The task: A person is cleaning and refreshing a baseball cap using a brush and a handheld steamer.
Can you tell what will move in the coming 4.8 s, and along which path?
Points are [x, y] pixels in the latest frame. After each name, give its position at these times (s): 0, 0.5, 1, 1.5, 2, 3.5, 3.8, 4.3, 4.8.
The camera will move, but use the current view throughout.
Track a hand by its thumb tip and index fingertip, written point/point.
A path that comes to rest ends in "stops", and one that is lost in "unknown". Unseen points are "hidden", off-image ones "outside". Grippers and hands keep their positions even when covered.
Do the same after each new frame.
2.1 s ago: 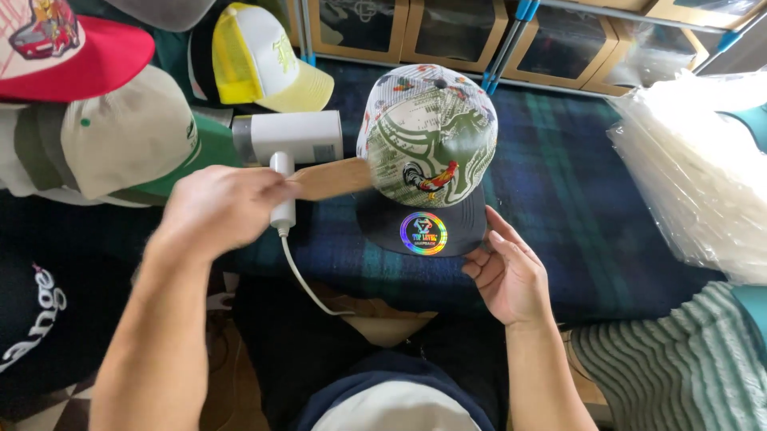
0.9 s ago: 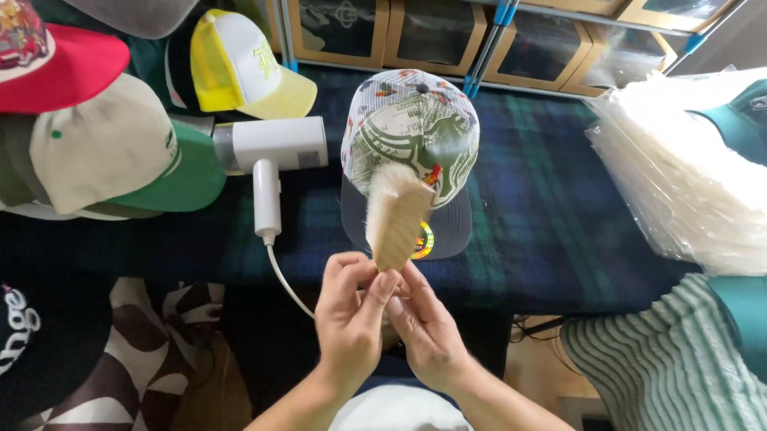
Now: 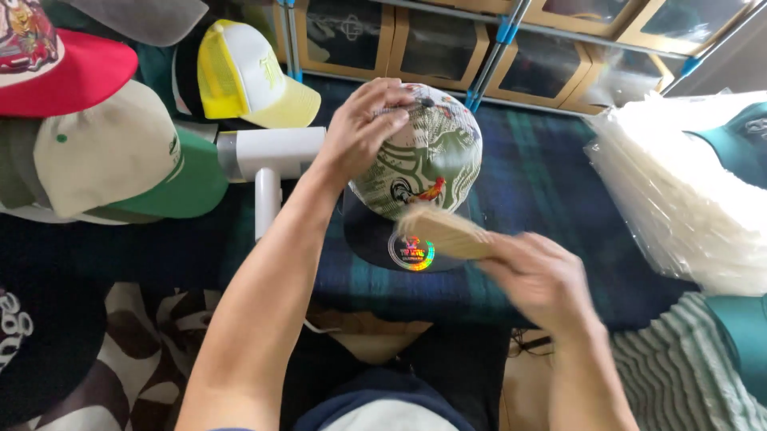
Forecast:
wooden brush: [453, 236] [473, 224] [519, 197] [502, 202] [492, 152] [493, 161] [511, 161] [488, 175] [488, 184]
left hand: [399, 109]/[409, 99] [381, 102]/[403, 94] [381, 100]/[401, 91] [376, 100]/[397, 90] [372, 102]/[394, 93] [372, 103]/[392, 90] [365, 99]/[371, 82] [375, 106]/[372, 83] [372, 108]/[369, 84]
right hand: [485, 254]/[486, 236] [503, 239]/[505, 224] [542, 229]/[541, 217] [512, 230]/[519, 216] [500, 189]/[495, 192] [499, 192]/[479, 207] [509, 207]/[501, 194] [499, 194]/[486, 196] [495, 220]/[489, 205]

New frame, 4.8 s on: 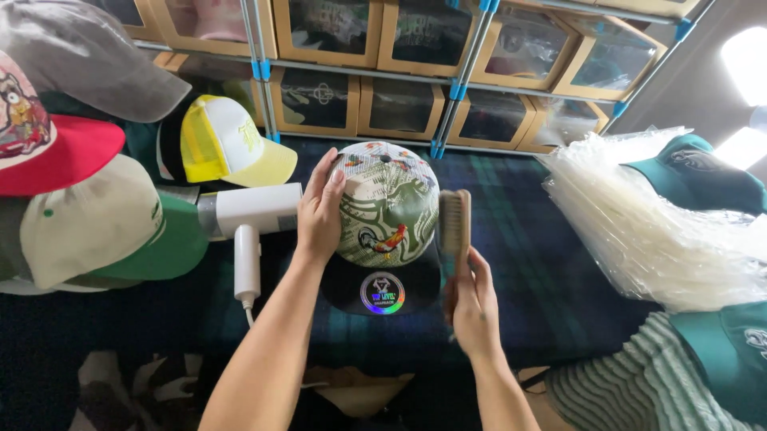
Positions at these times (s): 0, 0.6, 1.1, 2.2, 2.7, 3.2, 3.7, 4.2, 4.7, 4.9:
wooden brush: [455, 230] [433, 180] [416, 140] [450, 221] [404, 169] [459, 183] [366, 90] [410, 139] [323, 165] [408, 132]
left hand: [342, 171]/[339, 150] [341, 172]/[337, 150] [342, 172]/[338, 150] [342, 168]/[338, 148] [341, 168]/[336, 148] [344, 171]/[339, 151] [362, 139]/[356, 109] [381, 141]/[376, 143] [318, 171]/[311, 172] [364, 143]/[388, 126]
right hand: [464, 263]/[459, 249] [441, 179]/[437, 182] [442, 164]/[437, 165] [460, 239]/[451, 230] [444, 206]/[438, 184] [473, 215]/[463, 209] [391, 196]/[394, 158] [431, 177]/[431, 174] [434, 171]/[435, 173] [418, 161]/[415, 147]

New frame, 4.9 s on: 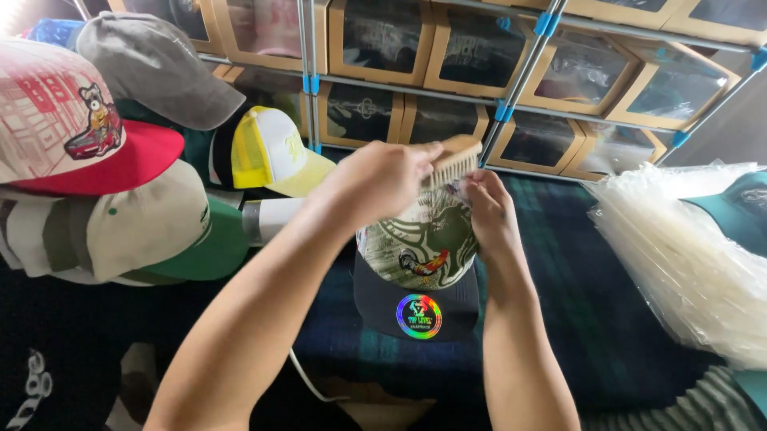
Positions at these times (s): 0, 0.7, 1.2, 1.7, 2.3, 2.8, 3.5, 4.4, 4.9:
green and white rooster cap with black brim: [416, 254] [416, 248] [419, 247] [418, 253] [419, 250] [420, 244] [416, 247] [423, 166] [417, 168]
wooden brush: [448, 159] [342, 243] [346, 245] [389, 205] [307, 269] [507, 264] [514, 262] [531, 282] [531, 282]
left hand: [403, 168]/[428, 152] [339, 265]/[337, 230] [341, 283]/[332, 252] [385, 258]/[370, 218] [283, 308]/[281, 271] [434, 325]/[443, 295] [360, 249]/[347, 226] [385, 150]/[374, 155] [374, 187]/[371, 172]
right hand: [456, 188]/[453, 173] [459, 192]/[447, 171] [457, 193]/[440, 176] [471, 215]/[472, 212] [467, 215]/[467, 210] [484, 304]/[489, 280] [504, 275]/[523, 247] [466, 161]/[461, 152] [457, 181]/[457, 182]

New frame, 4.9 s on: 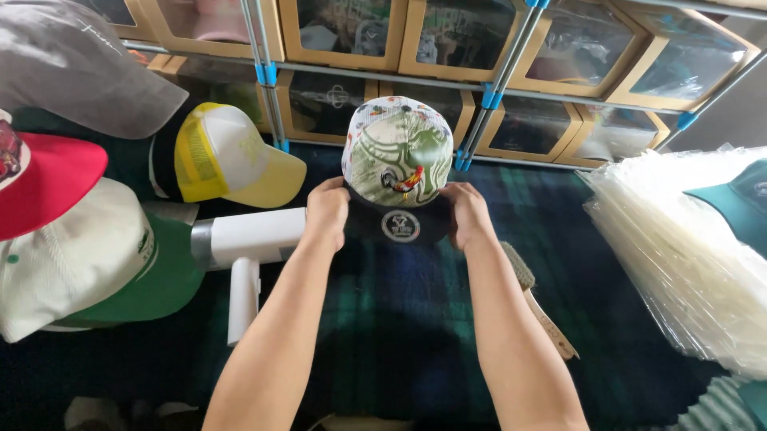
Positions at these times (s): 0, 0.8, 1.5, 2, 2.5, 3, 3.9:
green and white rooster cap with black brim: [399, 168] [438, 287] [383, 287] [401, 298] [412, 287] [421, 298] [426, 280]
wooden brush: [525, 284] [525, 284] [525, 284] [525, 284] [522, 274] [464, 299] [358, 319]
left hand: [350, 193]/[347, 173] [373, 318]/[400, 335] [329, 311]/[328, 293] [340, 286]/[334, 275] [356, 315]/[352, 279] [344, 282]/[350, 261] [373, 327]/[361, 308]
right hand: [446, 179]/[445, 180] [446, 308]/[476, 276] [412, 306]/[398, 292] [439, 342]/[433, 346] [521, 312]/[537, 293] [491, 367]/[490, 342] [404, 339]/[393, 304]

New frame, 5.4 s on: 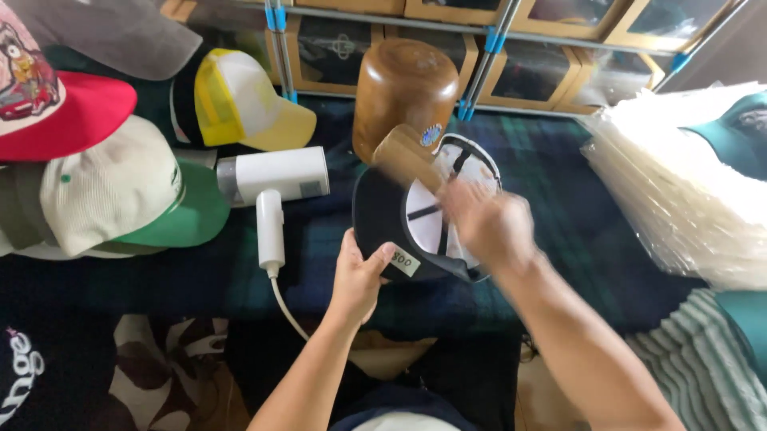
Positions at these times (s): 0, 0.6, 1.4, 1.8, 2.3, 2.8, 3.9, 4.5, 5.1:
green and white rooster cap with black brim: [419, 213] [421, 214] [426, 211] [433, 204] [428, 216] [429, 217] [441, 202] [420, 210] [424, 208]
wooden brush: [411, 164] [391, 187] [407, 192] [395, 189] [456, 150] [441, 170] [383, 212] [411, 180] [407, 178]
left hand: [392, 243]/[378, 232] [388, 248]/[377, 238] [388, 250]/[377, 237] [398, 241]/[381, 225] [395, 243]/[382, 234] [400, 252]/[383, 237] [404, 260]/[388, 239] [392, 250]/[382, 226] [394, 243]/[379, 218]
right hand: [446, 201]/[454, 199] [430, 222]/[431, 215] [442, 227]/[445, 213] [433, 221]/[438, 212] [463, 188]/[473, 183] [459, 200]/[472, 198] [428, 241]/[436, 236] [452, 213]/[457, 205] [458, 204]/[457, 202]

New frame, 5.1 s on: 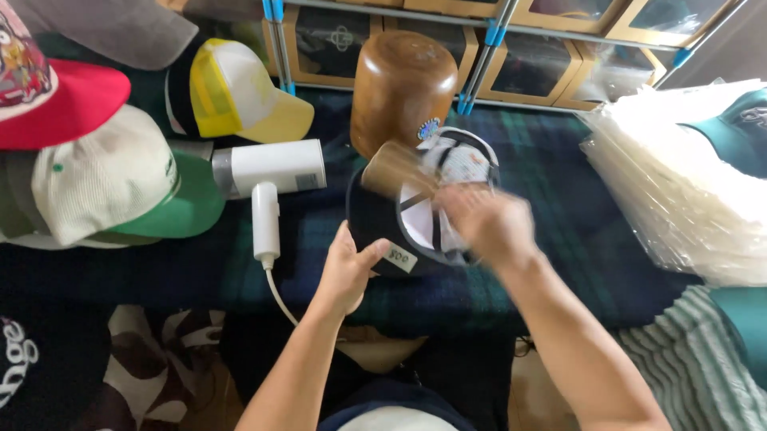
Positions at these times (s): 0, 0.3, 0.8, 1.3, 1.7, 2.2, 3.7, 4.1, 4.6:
green and white rooster cap with black brim: [419, 206] [431, 202] [415, 217] [428, 204] [405, 186] [402, 189] [402, 187] [418, 169] [404, 186]
wooden brush: [401, 176] [383, 229] [434, 143] [460, 193] [495, 202] [496, 208] [498, 191] [466, 185] [418, 203]
left hand: [389, 241]/[374, 216] [384, 250]/[373, 225] [393, 250]/[381, 223] [385, 182]/[379, 194] [396, 240]/[384, 211] [376, 226]/[391, 229] [387, 232]/[391, 224] [406, 239]/[405, 226] [389, 243]/[363, 227]
right hand: [452, 202]/[452, 201] [425, 237]/[432, 227] [461, 180]/[466, 177] [470, 229]/[472, 226] [502, 245]/[506, 236] [489, 252]/[499, 243] [493, 234]/[499, 229] [485, 229]/[487, 214] [451, 237]/[442, 222]

